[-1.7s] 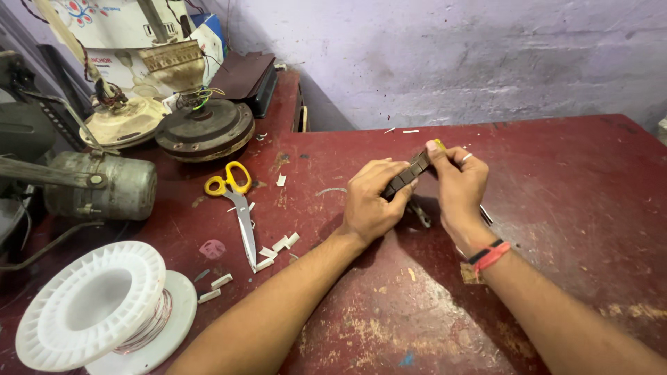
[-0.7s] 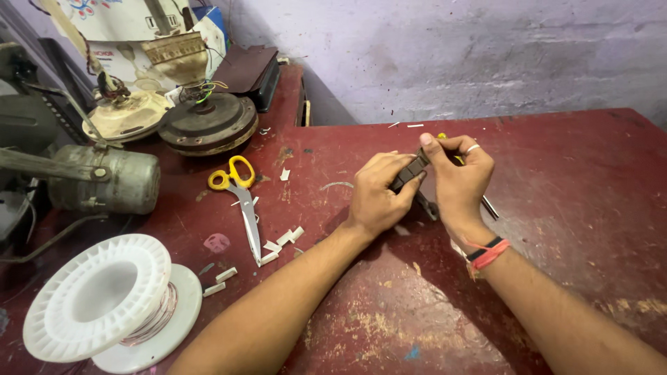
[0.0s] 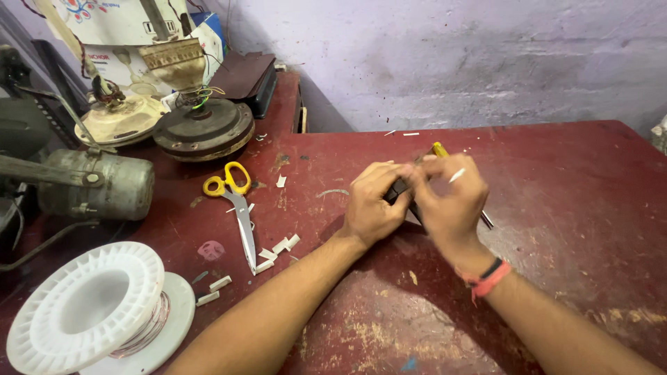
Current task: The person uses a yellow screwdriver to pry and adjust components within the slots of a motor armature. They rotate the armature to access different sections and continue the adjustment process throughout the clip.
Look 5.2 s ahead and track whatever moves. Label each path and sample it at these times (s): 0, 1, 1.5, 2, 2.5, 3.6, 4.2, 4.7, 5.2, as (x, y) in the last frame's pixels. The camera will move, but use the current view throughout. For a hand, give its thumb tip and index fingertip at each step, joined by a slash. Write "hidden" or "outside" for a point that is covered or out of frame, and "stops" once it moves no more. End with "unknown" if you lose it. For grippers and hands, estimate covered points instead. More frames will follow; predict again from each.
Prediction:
small green sandpaper piece: (419, 161) (421, 164) (423, 165) (422, 166) (422, 165) (432, 161) (422, 163) (428, 164) (417, 177)
left hand: (410, 185)/(411, 167) (412, 184)/(410, 165) (413, 184)/(412, 167) (411, 180)/(412, 169) (415, 185)/(411, 169) (412, 181)/(411, 165) (414, 182)/(399, 175) (415, 186)/(411, 165) (416, 184)/(413, 162)
right hand: (417, 157)/(430, 165) (419, 158)/(430, 169) (426, 152)/(432, 166) (414, 168)/(436, 148) (429, 156)/(424, 163) (415, 162)/(434, 151) (412, 171)/(426, 150) (423, 167)/(431, 153) (422, 157)/(428, 153)

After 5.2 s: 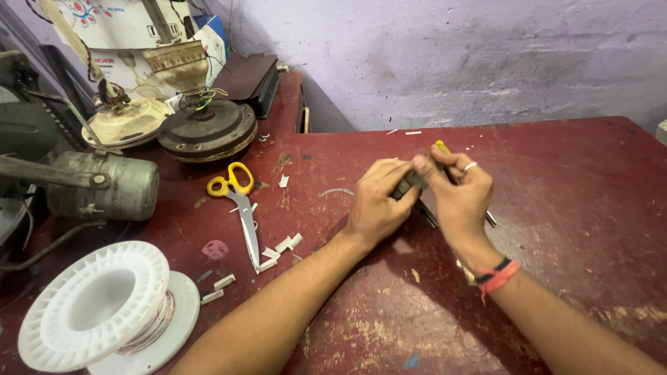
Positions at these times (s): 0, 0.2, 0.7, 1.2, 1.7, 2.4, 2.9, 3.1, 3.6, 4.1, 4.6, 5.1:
small green sandpaper piece: (418, 177) (418, 169) (415, 174) (422, 162) (425, 163) (413, 179) (425, 157) (414, 175) (424, 160) (423, 166) (424, 158) (423, 165)

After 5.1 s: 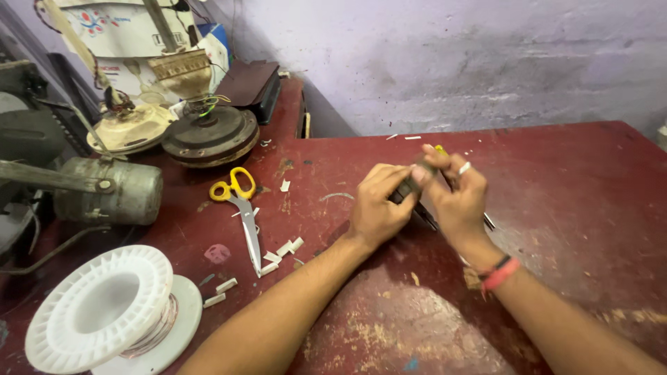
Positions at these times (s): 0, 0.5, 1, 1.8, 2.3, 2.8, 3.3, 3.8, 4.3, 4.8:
small green sandpaper piece: (421, 172) (419, 171) (419, 186) (424, 162) (417, 170) (418, 181) (422, 160) (414, 183) (423, 162) (414, 186)
right hand: (419, 170)/(422, 164) (431, 162)/(431, 167) (423, 155)/(429, 162) (427, 146)/(426, 164) (425, 149)/(425, 163) (428, 155)/(429, 169) (432, 150)/(430, 159) (423, 159)/(428, 165) stops

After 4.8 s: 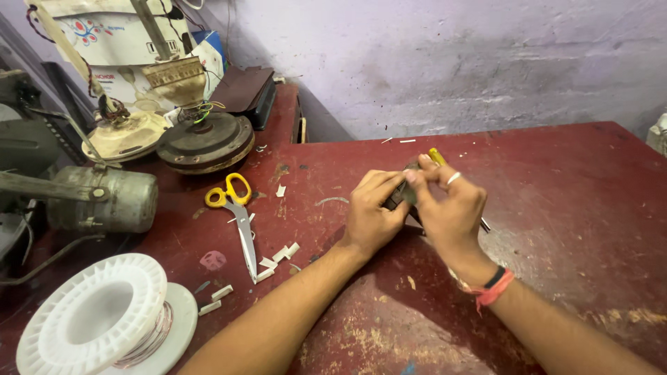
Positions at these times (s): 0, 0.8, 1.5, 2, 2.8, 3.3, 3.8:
slotted metal motor armature with shaft: (398, 194) (404, 188) (405, 186) (374, 172) (365, 174) (388, 180) (398, 190)
small green sandpaper piece: (410, 190) (418, 169) (430, 172) (419, 182) (402, 199) (415, 191) (428, 179)
left hand: (408, 194)/(407, 172) (411, 195)/(406, 175) (416, 190)/(407, 173) (368, 160)/(363, 156) (353, 156)/(348, 152) (389, 176)/(382, 164) (409, 192)/(403, 176)
right hand: (420, 158)/(424, 169) (422, 156)/(428, 171) (440, 153)/(435, 161) (461, 144)/(425, 151) (389, 213)/(409, 196) (424, 198)/(429, 187) (448, 175)/(451, 171)

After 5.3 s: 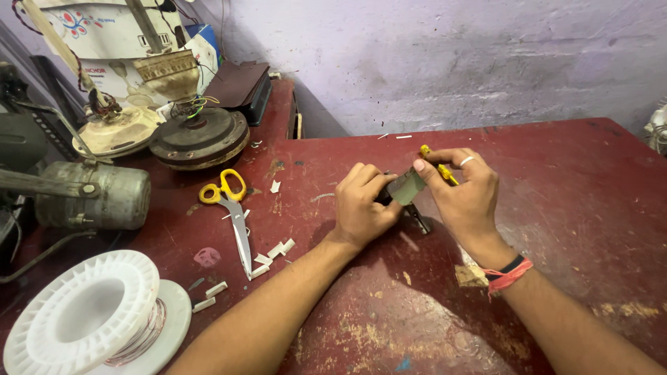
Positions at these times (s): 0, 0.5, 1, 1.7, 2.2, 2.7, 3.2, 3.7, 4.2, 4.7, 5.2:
slotted metal motor armature with shaft: (394, 198) (397, 188) (396, 189) (398, 187) (401, 185) (396, 191) (401, 184) (399, 192) (401, 184) (398, 189) (404, 182)
small green sandpaper piece: (406, 185) (413, 165) (416, 169) (418, 167) (414, 165) (408, 183) (413, 164) (411, 177) (414, 163) (416, 169) (415, 160)
left hand: (400, 193)/(394, 178) (404, 190)/(404, 163) (401, 192)/(403, 164) (402, 194)/(404, 167) (401, 192)/(403, 164) (399, 194)/(403, 165) (402, 191)/(402, 164) (400, 194)/(403, 166) (403, 192)/(402, 165) (404, 193)/(404, 164) (403, 189)/(405, 160)
right hand: (420, 162)/(430, 159) (416, 154)/(426, 162) (403, 171)/(425, 148) (408, 163)/(420, 148) (422, 156)/(422, 162) (409, 162)/(423, 147) (417, 154)/(417, 151) (413, 162)/(424, 146) (417, 158)/(417, 149) (411, 169)/(425, 147) (411, 160)/(417, 147)

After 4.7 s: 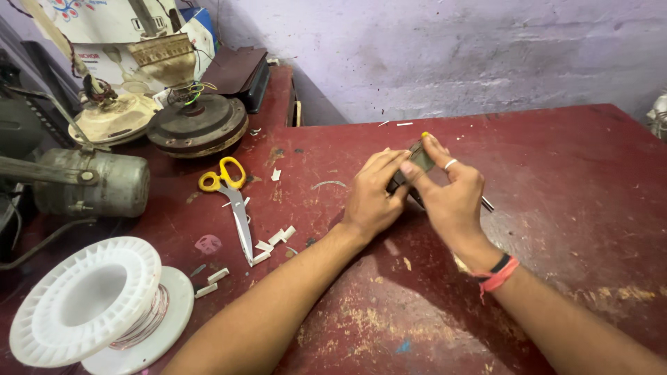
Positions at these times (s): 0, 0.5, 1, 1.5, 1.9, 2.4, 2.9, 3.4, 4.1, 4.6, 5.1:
slotted metal motor armature with shaft: (401, 177) (408, 170) (405, 169) (409, 166) (412, 168) (404, 172) (391, 170) (393, 172) (395, 172) (385, 173) (397, 159)
small green sandpaper piece: (420, 157) (419, 148) (418, 143) (422, 144) (422, 149) (418, 149) (407, 156) (400, 161) (408, 157) (390, 167) (421, 149)
left hand: (407, 181)/(408, 152) (407, 177)/(409, 148) (409, 176)/(409, 147) (412, 174)/(408, 151) (415, 178)/(410, 156) (408, 176)/(406, 153) (401, 167)/(396, 146) (403, 172)/(400, 148) (399, 173)/(400, 150) (398, 166)/(395, 154) (401, 162)/(393, 148)
right hand: (415, 157)/(429, 135) (415, 148)/(421, 135) (417, 144)/(425, 127) (431, 133)/(426, 126) (428, 137)/(428, 136) (420, 146)/(422, 140) (414, 134)/(420, 137) (408, 139)/(418, 136) (416, 136)/(421, 142) (398, 146)/(407, 148) (421, 132)/(421, 150)

